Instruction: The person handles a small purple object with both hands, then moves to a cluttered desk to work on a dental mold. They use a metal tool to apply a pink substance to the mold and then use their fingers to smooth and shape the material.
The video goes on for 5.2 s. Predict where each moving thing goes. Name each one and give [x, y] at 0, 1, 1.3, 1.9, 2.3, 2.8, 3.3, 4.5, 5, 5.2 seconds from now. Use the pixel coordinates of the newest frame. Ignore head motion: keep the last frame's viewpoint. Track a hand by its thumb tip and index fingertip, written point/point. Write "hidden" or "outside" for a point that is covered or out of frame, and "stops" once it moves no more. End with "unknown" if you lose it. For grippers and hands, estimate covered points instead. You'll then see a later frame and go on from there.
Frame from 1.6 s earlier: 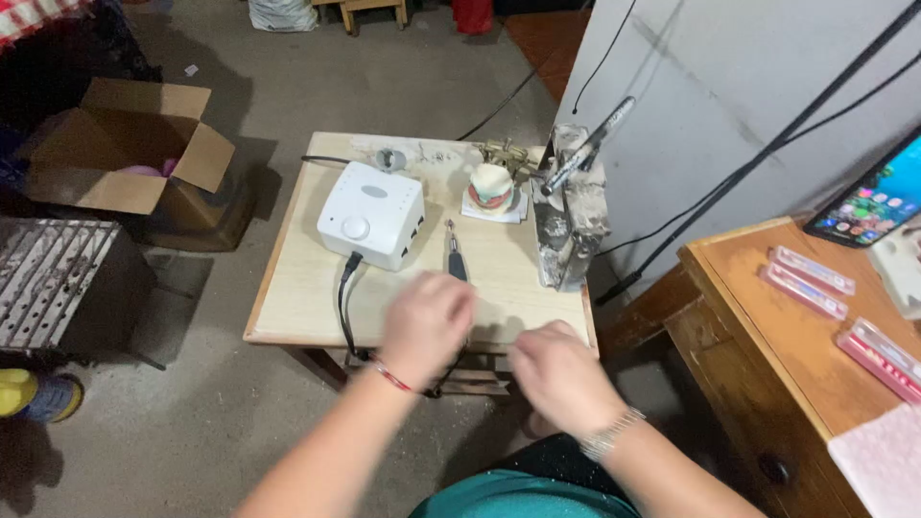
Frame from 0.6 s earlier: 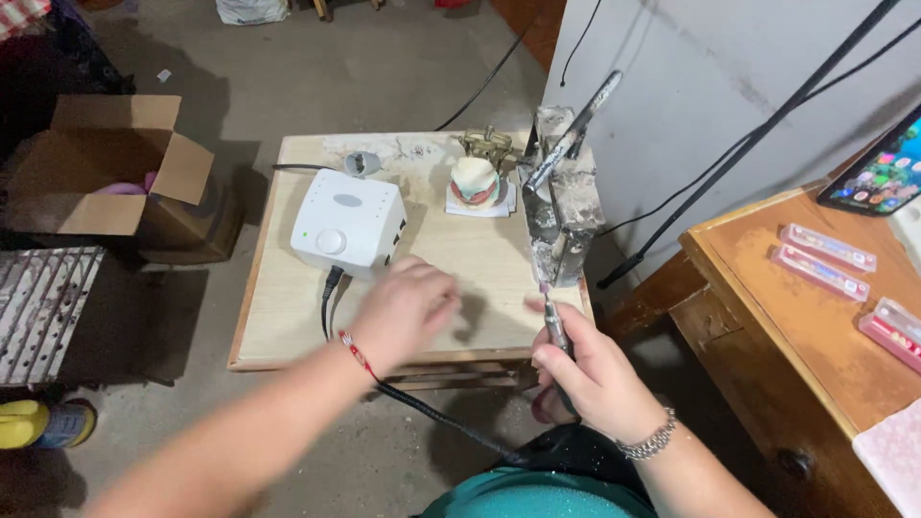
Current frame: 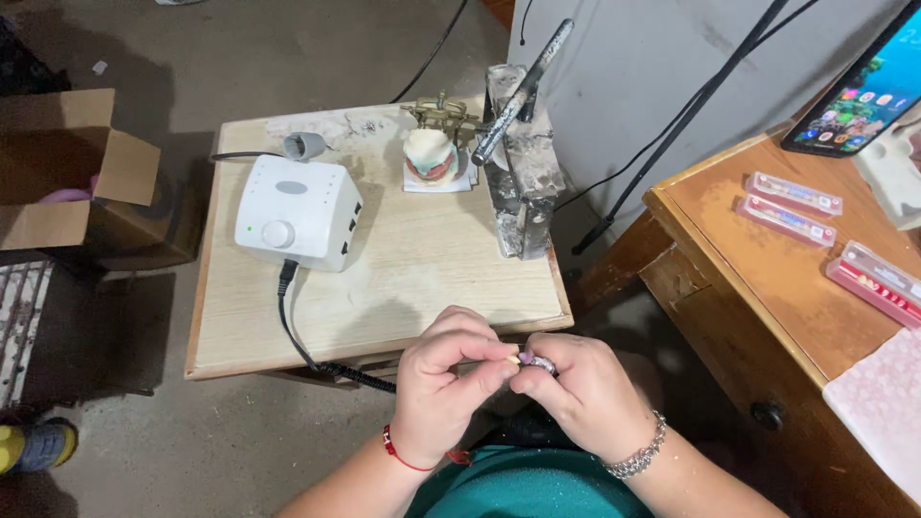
dental rotary handpiece with purple bur: [544, 366] [546, 348] [546, 350] [548, 345] stops
small artificial tooth: [514, 358] [522, 345] stops
left hand: [516, 363]/[511, 353] [526, 346]/[518, 342] stops
right hand: [509, 373]/[549, 384] [523, 362]/[540, 371] [526, 361]/[546, 370] [526, 361]/[555, 365] stops

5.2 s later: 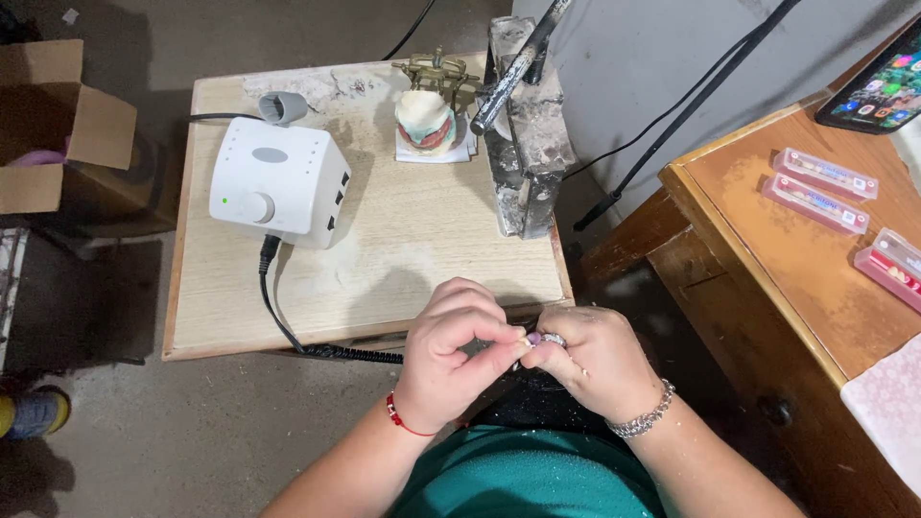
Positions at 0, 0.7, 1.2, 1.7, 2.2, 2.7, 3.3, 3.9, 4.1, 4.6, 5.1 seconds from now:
right hand: [527, 358]/[555, 355] [517, 354]/[542, 352] [517, 354]/[544, 348] [517, 354]/[542, 349] [515, 351]/[532, 363] [517, 341]/[536, 358] [516, 338]/[539, 342] [514, 348]/[541, 341] [515, 350]/[538, 343] [516, 339]/[531, 354] [516, 337]/[531, 347]

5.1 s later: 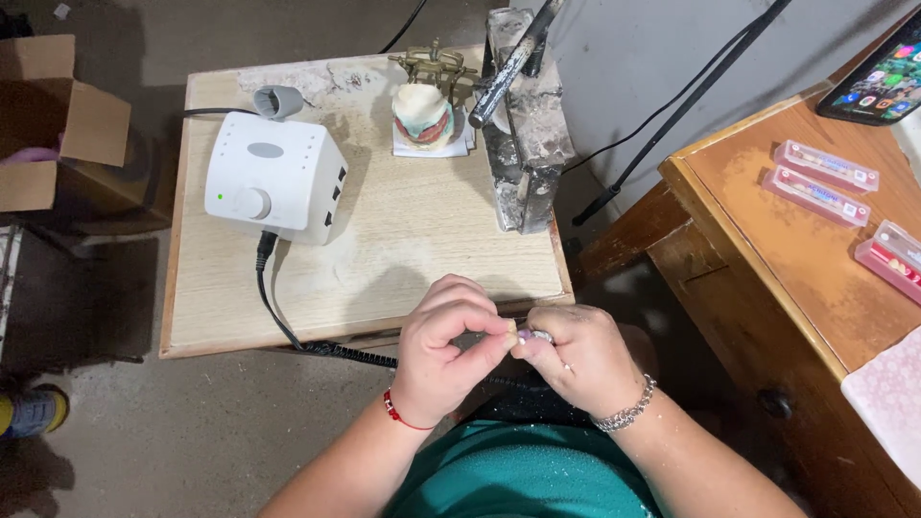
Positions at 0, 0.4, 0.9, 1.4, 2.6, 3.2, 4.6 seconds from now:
dental rotary handpiece with purple bur: [543, 337] [545, 333] [545, 338] [547, 338] [544, 341] [581, 334] [591, 341]
small artificial tooth: [512, 329] [515, 336] [519, 344] [515, 339] [515, 342] [519, 333] [527, 357]
left hand: [518, 330]/[507, 329] [518, 334]/[509, 338] [517, 340]/[508, 347] [517, 340]/[507, 342] [520, 338]/[513, 337] [514, 330]/[516, 332] [524, 352]/[514, 355]
right hand: [514, 333]/[529, 343] [512, 339]/[539, 342] [511, 354]/[539, 345] [512, 347]/[538, 344] [512, 348]/[531, 348] [519, 335]/[520, 330] [529, 362]/[530, 360]

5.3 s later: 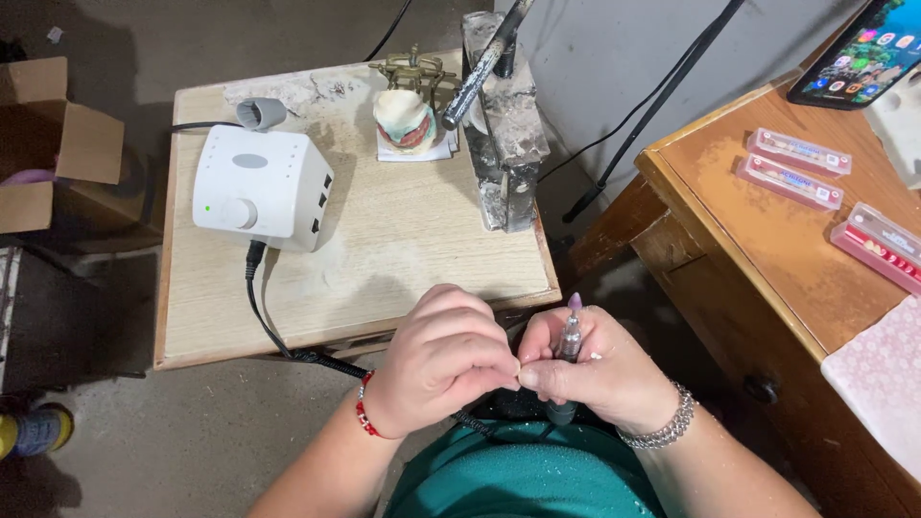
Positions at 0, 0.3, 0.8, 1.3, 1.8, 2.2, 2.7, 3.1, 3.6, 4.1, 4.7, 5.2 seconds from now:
dental rotary handpiece with purple bur: [567, 353] [565, 356] [538, 362] [535, 357] [535, 355] stops
small artificial tooth: [518, 377] [514, 379] [500, 366] [500, 364] [500, 363] [502, 360] [504, 357] stops
left hand: [519, 378]/[516, 367] [518, 385]/[509, 382] [502, 378]/[495, 367] [503, 372]/[492, 360] [506, 370]/[489, 361] [506, 364]/[492, 358] [509, 357]/[494, 356] [510, 364]/[496, 357] [512, 361]/[498, 354] [514, 368]/[502, 355] [513, 360]/[498, 351] [510, 357]/[496, 351]
right hand: [518, 379]/[529, 377] [514, 384]/[528, 383] [498, 382]/[536, 374] [504, 381]/[534, 371] [500, 377]/[543, 369] [503, 379]/[549, 365] [506, 370]/[552, 357] [510, 374]/[551, 358] [510, 372]/[547, 360] stops

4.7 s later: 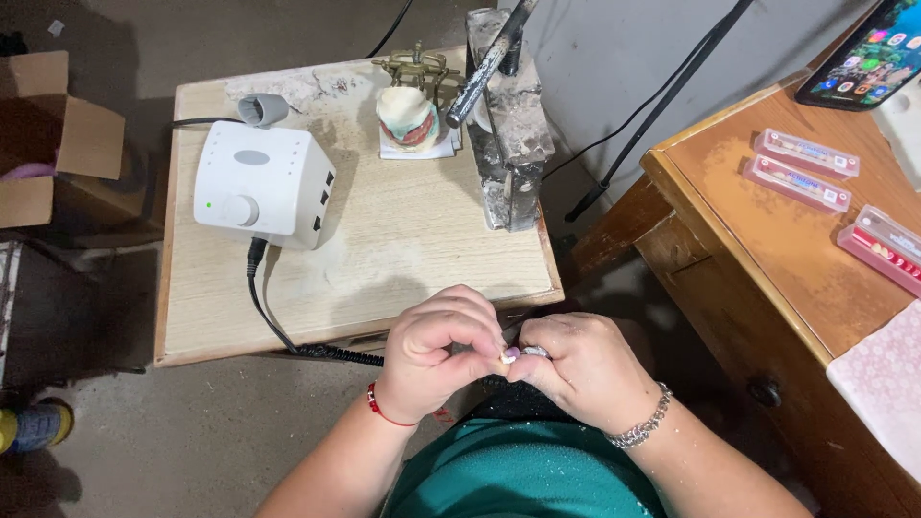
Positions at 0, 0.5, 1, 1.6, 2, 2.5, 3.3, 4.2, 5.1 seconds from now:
dental rotary handpiece with purple bur: [537, 353] [537, 353] [539, 350] [540, 350] [539, 349] [540, 348] [571, 347] stops
small artificial tooth: [507, 358] [508, 361] [509, 363] [509, 363] [510, 363] [511, 362] hidden [517, 375] [514, 350]
left hand: [513, 365]/[497, 356] [509, 362]/[496, 355] [509, 361]/[498, 358] [510, 360]/[497, 357] [516, 364]/[501, 359] [517, 364]/[501, 359] [513, 350]/[509, 353] [513, 372]/[515, 370] [515, 347]/[502, 348]
right hand: [511, 373]/[538, 364] [509, 372]/[543, 364] [508, 368]/[547, 362] [509, 373]/[553, 360] [507, 364]/[541, 351] [507, 366]/[535, 349] [513, 358]/[515, 344] [523, 367]/[523, 371] [517, 355]/[514, 352]

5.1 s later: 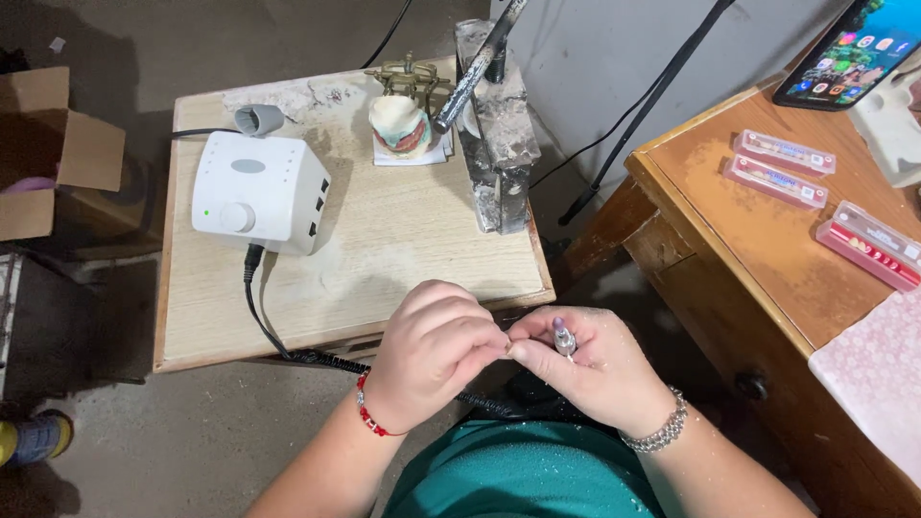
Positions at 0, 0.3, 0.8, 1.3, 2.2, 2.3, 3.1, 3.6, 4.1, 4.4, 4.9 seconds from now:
dental rotary handpiece with purple bur: [566, 344] [562, 333] [561, 328] [567, 322] [541, 320] [534, 319] [495, 301] [389, 247] stops
small artificial tooth: [509, 345] [512, 338] [516, 325] [516, 325] hidden hidden hidden hidden hidden hidden hidden
left hand: [510, 342]/[497, 343] [514, 342]/[513, 339] [516, 330]/[514, 325] [517, 326]/[511, 325] [518, 321]/[509, 319] [515, 322]/[509, 321] [317, 253]/[322, 250] [324, 244]/[312, 254] [420, 321]/[418, 331] [546, 479]/[533, 462] outside
right hand: [512, 351]/[510, 349] [521, 339]/[517, 348] [522, 325]/[518, 340] [522, 322]/[519, 336] [518, 320]/[510, 319] [519, 323]/[513, 323] [473, 294]/[475, 290] [392, 263]/[388, 234] [577, 362]/[589, 346] [586, 509]/outside outside

